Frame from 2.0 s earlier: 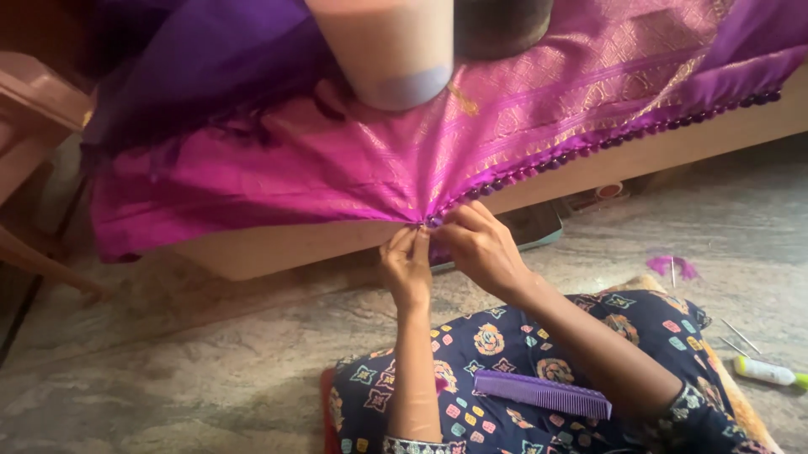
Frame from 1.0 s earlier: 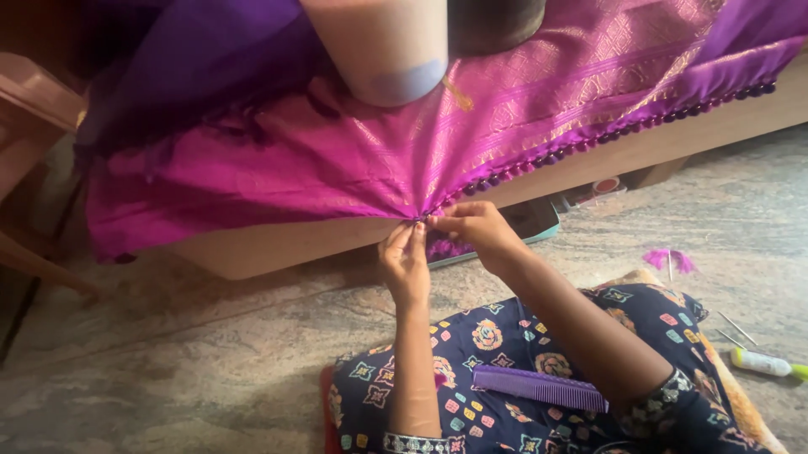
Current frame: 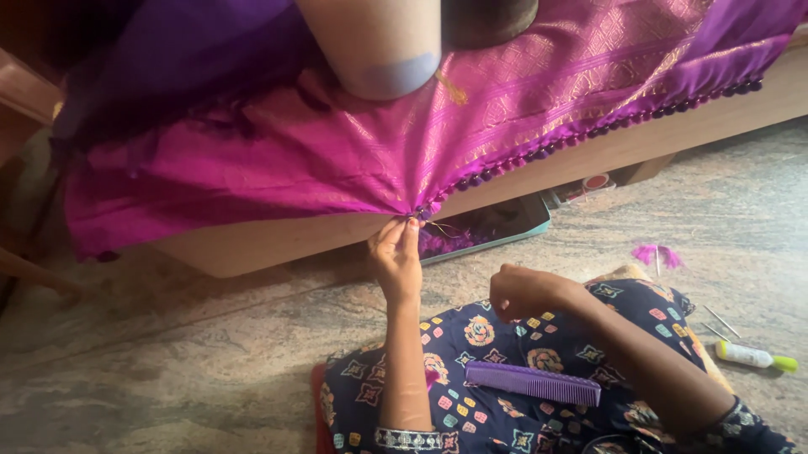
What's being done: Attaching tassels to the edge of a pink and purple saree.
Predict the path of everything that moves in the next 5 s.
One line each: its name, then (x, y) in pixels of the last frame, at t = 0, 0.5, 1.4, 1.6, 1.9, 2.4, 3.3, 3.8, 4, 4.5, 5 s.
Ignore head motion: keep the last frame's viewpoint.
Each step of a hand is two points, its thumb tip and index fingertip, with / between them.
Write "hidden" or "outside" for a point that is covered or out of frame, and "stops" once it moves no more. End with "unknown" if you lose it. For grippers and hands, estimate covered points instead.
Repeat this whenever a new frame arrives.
right hand: (505, 315)/(504, 319) (507, 265)/(509, 259) (472, 257)/(463, 256) (481, 224)/(473, 215) (470, 219)/(467, 208) (476, 240)/(470, 233) (464, 263)/(468, 268) (490, 263)/(482, 261) (436, 225)/(424, 216) (424, 224)/(418, 222) (428, 225)/(427, 224)

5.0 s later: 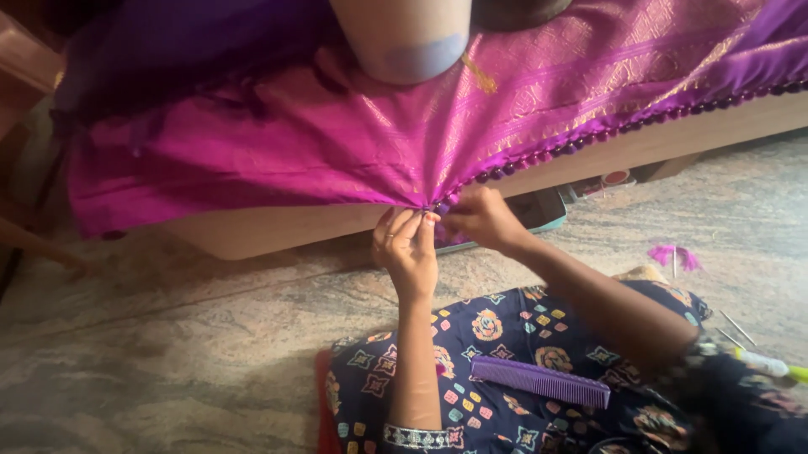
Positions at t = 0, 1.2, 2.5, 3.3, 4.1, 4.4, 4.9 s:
right hand: (442, 217)/(441, 216) (438, 201)/(443, 182) (433, 213)/(427, 214) (455, 215)/(452, 207) (462, 220)/(458, 205) (452, 225)/(452, 220) (453, 198)/(451, 202)

